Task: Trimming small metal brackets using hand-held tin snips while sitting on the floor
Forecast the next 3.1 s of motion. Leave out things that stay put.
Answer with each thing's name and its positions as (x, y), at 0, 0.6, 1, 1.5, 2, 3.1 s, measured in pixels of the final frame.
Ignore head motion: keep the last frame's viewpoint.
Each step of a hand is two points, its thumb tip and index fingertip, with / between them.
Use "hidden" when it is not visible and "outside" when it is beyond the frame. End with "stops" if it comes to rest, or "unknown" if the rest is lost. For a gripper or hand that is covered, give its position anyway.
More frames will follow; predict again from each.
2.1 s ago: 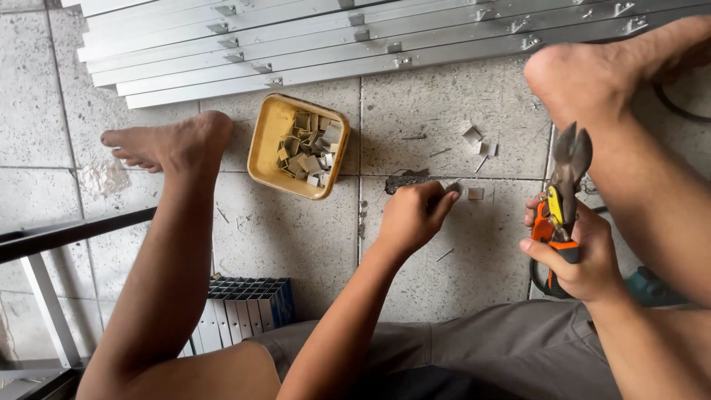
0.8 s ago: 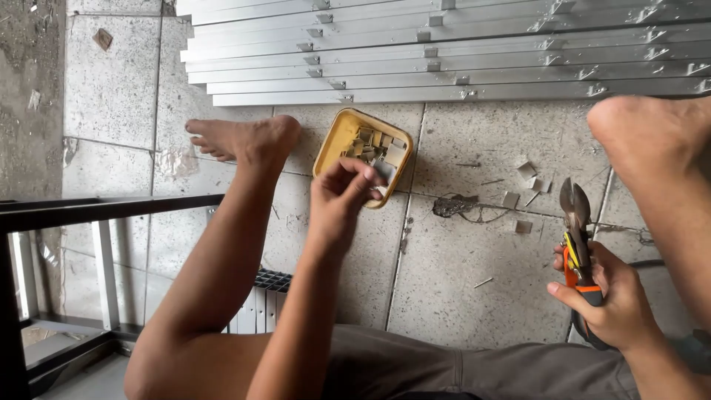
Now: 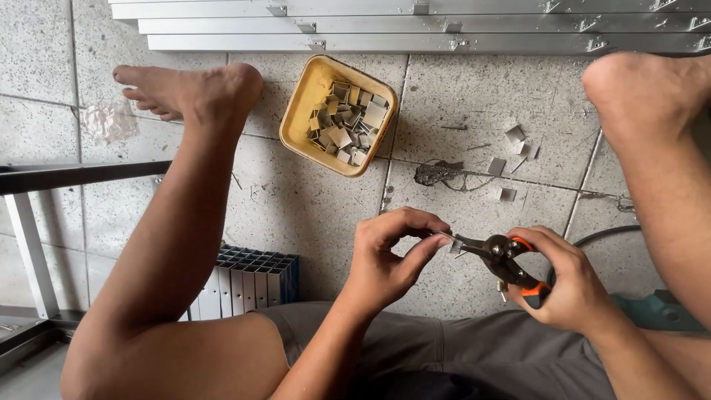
tin snips with orange and black handles: (502, 259) (510, 263) (524, 262) (525, 260) (592, 205) (569, 203)
small metal bracket: (455, 246) (457, 262) (460, 258) (466, 258) hidden (470, 146)
left hand: (449, 242)/(443, 233) (453, 258)/(449, 250) (455, 266)/(449, 275) (455, 269)/(452, 272) (488, 193)/(491, 171) (320, 127)/(321, 136)
right hand: (515, 287)/(510, 238) (517, 270)/(520, 241) (518, 276)/(534, 222) (534, 259)/(540, 229) (550, 242)/(564, 210) (537, 242)/(542, 211)

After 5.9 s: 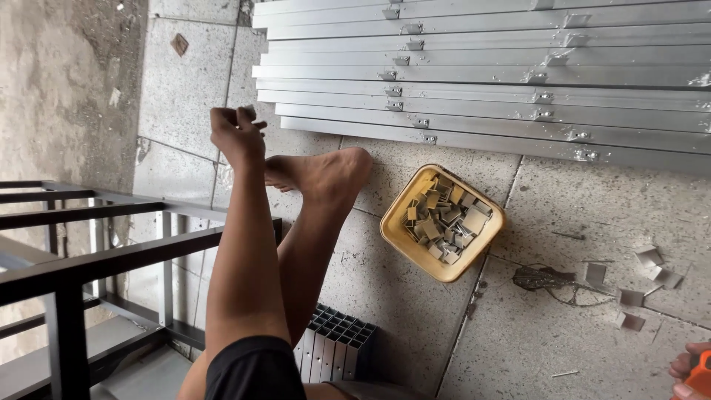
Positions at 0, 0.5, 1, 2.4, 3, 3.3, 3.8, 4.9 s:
tin snips with orange and black handles: (702, 376) (684, 355) (625, 374) outside outside outside outside (644, 353)
small metal bracket: (249, 113) (493, 283) (535, 338) (558, 384) (580, 295) (613, 284) stops
left hand: (246, 108)/(244, 113) (301, 148)/(295, 157) (291, 157)/(293, 153) (292, 166)/(295, 152) (302, 153)/(301, 151) (292, 151)/(297, 148) (369, 133)/(300, 141) (339, 131)/(311, 146)
right hand: (678, 380)/(693, 339) (658, 395)/(686, 344) outside/(643, 350) outside/(645, 359) outside outside (691, 384)/(702, 344) (654, 390)/(672, 338)

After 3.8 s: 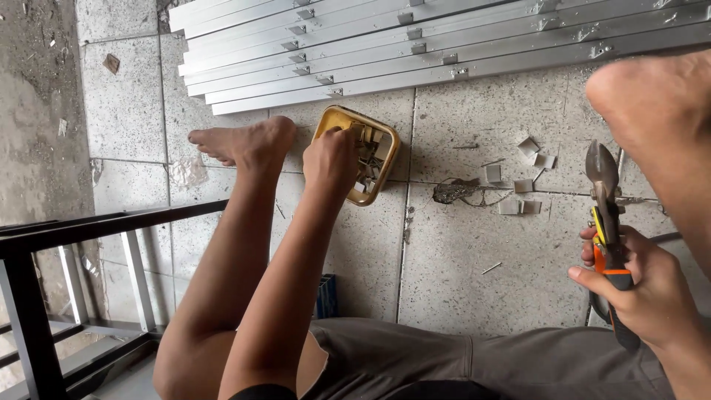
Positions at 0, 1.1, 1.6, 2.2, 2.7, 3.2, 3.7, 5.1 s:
tin snips with orange and black handles: (607, 228) (534, 257) (527, 267) (558, 251) (560, 245) (558, 243) (600, 257) (635, 252)
small metal bracket: hidden (435, 226) (463, 250) (457, 240) (439, 212) (369, 189) (190, 121) (208, 114)
left hand: (276, 121)/(216, 140) (242, 121)/(228, 143) (255, 117)/(225, 141) (199, 153)/(209, 147) (191, 154)/(203, 144) (234, 143)/(214, 141) (181, 123)/(181, 114) (202, 116)/(195, 115)
right hand: (582, 276)/(586, 240) (549, 286)/(549, 237) (547, 297)/(539, 244) (558, 283)/(559, 247) (554, 282)/(561, 248) (554, 283)/(559, 245) (600, 269)/(592, 264) (631, 251)/(621, 266)

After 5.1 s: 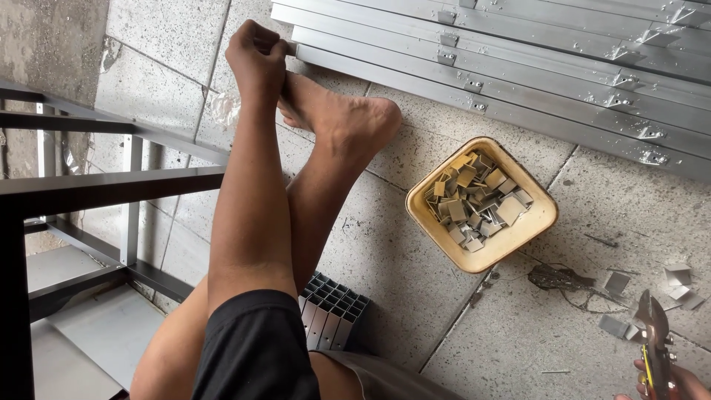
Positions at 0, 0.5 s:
right hand: (653, 354)/(633, 361) (617, 398)/(639, 359)

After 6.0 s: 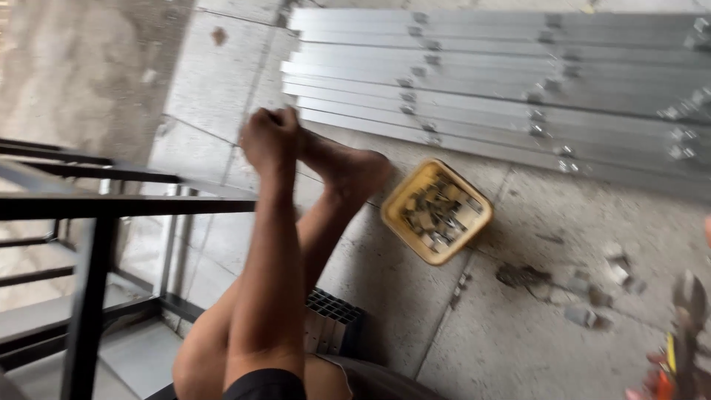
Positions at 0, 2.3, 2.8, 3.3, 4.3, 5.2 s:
tin snips with orange and black handles: (682, 350) (668, 350) (677, 359) (683, 363) (680, 370) outside
left hand: (285, 111)/(281, 126) (430, 174)/(439, 176) (405, 199)/(390, 192) (319, 193)/(293, 157) (305, 188)/(298, 150) (292, 183)/(302, 140)
right hand: (629, 389)/(649, 356) (637, 396)/(658, 373) outside/(660, 373) outside/(666, 377) outside/(661, 374) outside/(603, 385)

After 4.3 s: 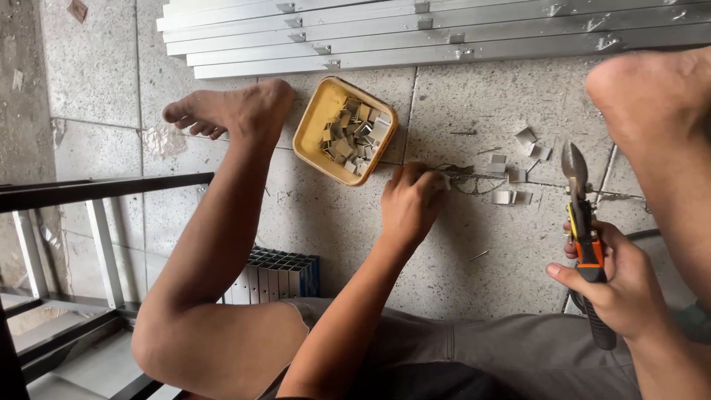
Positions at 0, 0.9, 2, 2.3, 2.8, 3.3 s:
tin snips with orange and black handles: (582, 222) (529, 271) (590, 217) (613, 210) (583, 229) (535, 236)
small metal bracket: hidden (468, 254) (497, 170) (515, 100) stops
small metal bracket: (442, 181) (442, 178) (443, 174) (444, 173) (452, 174) (444, 207)
left hand: (189, 152)/(175, 117) (170, 149)/(177, 105) (242, 166)/(194, 133) (261, 146)/(204, 135) (253, 163)/(203, 132) (198, 143)/(192, 104)
right hand: (560, 273)/(570, 232) (532, 289)/(521, 255) (574, 251)/(585, 227) (582, 254)/(595, 233) (571, 262)/(583, 245) (540, 270)/(551, 235)

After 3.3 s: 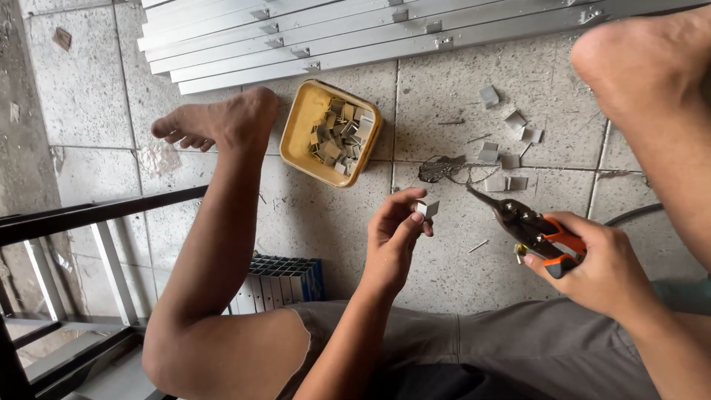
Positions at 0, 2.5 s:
small metal bracket: (427, 208) (443, 193)
left hand: (175, 167)/(169, 128) (154, 136)/(168, 121)
right hand: (534, 262)/(542, 225) (529, 259)/(532, 211)

